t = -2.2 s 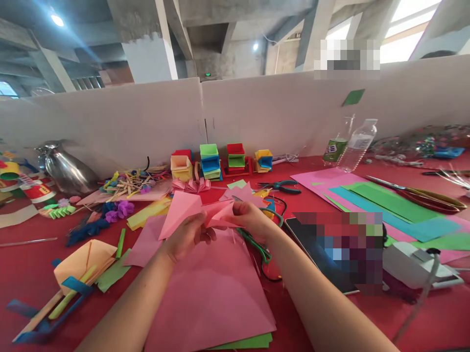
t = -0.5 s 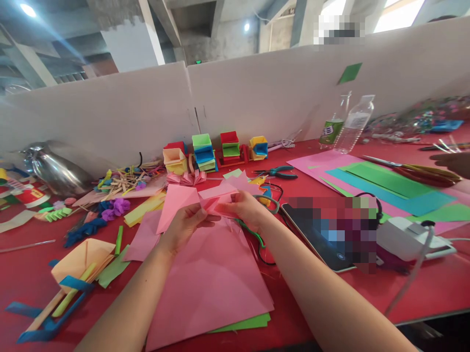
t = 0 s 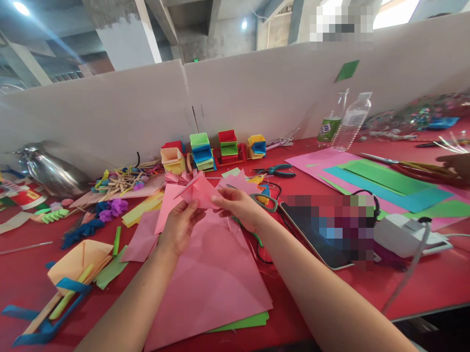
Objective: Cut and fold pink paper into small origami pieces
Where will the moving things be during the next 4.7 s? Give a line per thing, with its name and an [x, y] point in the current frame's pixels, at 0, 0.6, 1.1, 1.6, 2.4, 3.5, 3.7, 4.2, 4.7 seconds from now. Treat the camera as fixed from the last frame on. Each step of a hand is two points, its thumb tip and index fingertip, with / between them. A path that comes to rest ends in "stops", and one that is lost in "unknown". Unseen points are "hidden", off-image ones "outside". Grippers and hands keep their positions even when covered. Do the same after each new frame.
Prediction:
small folded pink paper piece: [201, 192] [198, 196] [200, 207] [198, 205] [203, 203] [201, 198] stops
left hand: [200, 200]/[199, 200] [206, 208]/[205, 203] [199, 204]/[198, 200] [194, 204]/[194, 203] [207, 211]/[207, 201] [202, 202]/[203, 198] [203, 203]/[204, 198] [203, 204]/[194, 198] [200, 204]/[194, 190]
right hand: [209, 200]/[210, 197] [209, 199]/[212, 194] [206, 209]/[205, 197] [207, 200]/[207, 194] [208, 201]/[215, 206] [214, 192]/[215, 199] [213, 193]/[216, 200] [212, 191]/[224, 202] [211, 194]/[213, 194]

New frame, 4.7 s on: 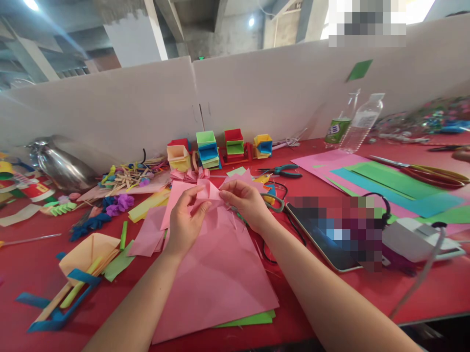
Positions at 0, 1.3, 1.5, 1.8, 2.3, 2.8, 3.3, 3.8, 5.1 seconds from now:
small folded pink paper piece: [209, 196] [202, 193] [205, 193] [203, 195] [206, 199] [207, 201] [204, 201] [210, 204] [207, 210]
left hand: [208, 202]/[202, 188] [209, 202]/[207, 194] [212, 203]/[207, 190] [214, 207]/[212, 203] [213, 211]/[213, 205] [212, 211]/[213, 205] [212, 203]/[208, 194] [204, 198]/[200, 191] [202, 197]/[198, 204]
right hand: [220, 192]/[221, 192] [218, 193]/[220, 196] [221, 192]/[224, 198] [220, 195]/[222, 198] [221, 203]/[226, 207] [221, 205]/[226, 212] [218, 198]/[214, 199] [223, 193]/[218, 198] [220, 196]/[218, 201]

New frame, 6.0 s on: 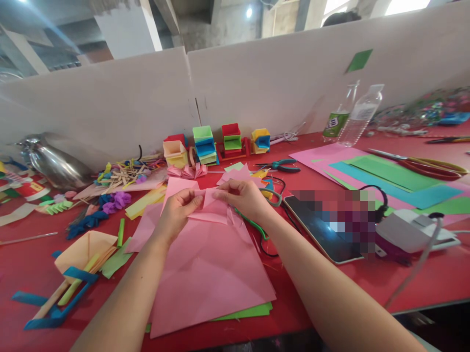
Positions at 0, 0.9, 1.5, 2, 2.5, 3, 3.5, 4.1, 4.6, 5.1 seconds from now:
left hand: [204, 197]/[201, 202] [201, 194]/[200, 200] [206, 196]/[204, 204] [207, 197]/[201, 207] [208, 197]/[201, 208] [211, 198]/[200, 208] [214, 203]/[205, 193] [215, 204]/[214, 196] stops
right hand: [213, 193]/[216, 195] [210, 196]/[215, 200] [215, 189]/[216, 195] [220, 184]/[219, 189] [219, 183]/[218, 190] [217, 185]/[216, 186] [212, 198]/[215, 191] [213, 196]/[218, 198] [214, 194]/[216, 195] [212, 197]/[219, 202]

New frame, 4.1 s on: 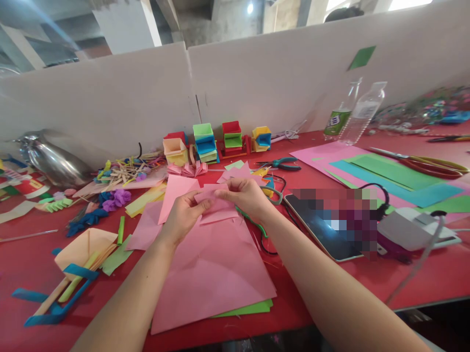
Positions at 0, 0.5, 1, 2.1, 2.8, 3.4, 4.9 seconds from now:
left hand: [216, 201]/[214, 194] [215, 201]/[214, 191] [217, 200]/[217, 192] [208, 195]/[206, 200] [213, 198]/[210, 202] [207, 193]/[211, 198] [210, 200]/[209, 204]
right hand: [214, 194]/[219, 196] [215, 191]/[217, 193] [213, 195]/[220, 200] [210, 197]/[209, 200] [217, 193]/[217, 198] [224, 178]/[224, 184] [218, 193]/[223, 194]

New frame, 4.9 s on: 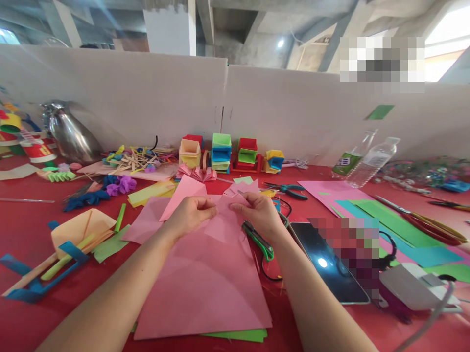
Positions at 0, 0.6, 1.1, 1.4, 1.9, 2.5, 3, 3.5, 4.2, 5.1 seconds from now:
left hand: [220, 210]/[217, 213] [223, 203]/[221, 205] [221, 203]/[220, 205] [220, 204]/[217, 209] [221, 210]/[214, 215] [219, 209]/[212, 216] [221, 210]/[215, 216] [220, 208]/[213, 216] [223, 209]/[217, 217] [225, 212]/[207, 222]
right hand: [230, 205]/[234, 207] [231, 201]/[232, 202] [228, 207]/[228, 209] [232, 199]/[231, 209] [234, 198]/[232, 207] [235, 197]/[234, 206] [235, 198]/[234, 207] [236, 196]/[237, 208] [235, 197]/[234, 205] [225, 213]/[225, 206]

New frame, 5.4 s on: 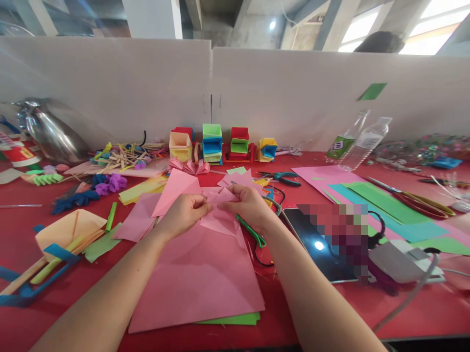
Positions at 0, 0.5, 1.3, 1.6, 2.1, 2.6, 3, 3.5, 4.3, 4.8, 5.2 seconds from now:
small folded pink paper piece: [220, 207] [227, 180] [210, 198] [208, 197] [211, 202] [212, 200] [213, 199] [213, 198] [217, 198] [217, 196] [216, 202]
left hand: [214, 205]/[197, 214] [216, 203]/[218, 194] [214, 197]/[216, 193] [213, 194]/[212, 187] [217, 199]/[216, 195] [219, 199]/[217, 193] [218, 200]/[217, 197] [220, 204]/[219, 193] [223, 209]/[221, 205] [223, 213]/[218, 216] [223, 208]/[221, 207]
right hand: [218, 205]/[220, 197] [235, 185]/[237, 179] [217, 192]/[218, 194] [220, 191]/[217, 194] [219, 193]/[221, 197] [222, 189]/[224, 192] [219, 190]/[219, 195] [218, 195]/[220, 200] [223, 192]/[222, 195] [224, 193]/[229, 198] [222, 192]/[224, 198]

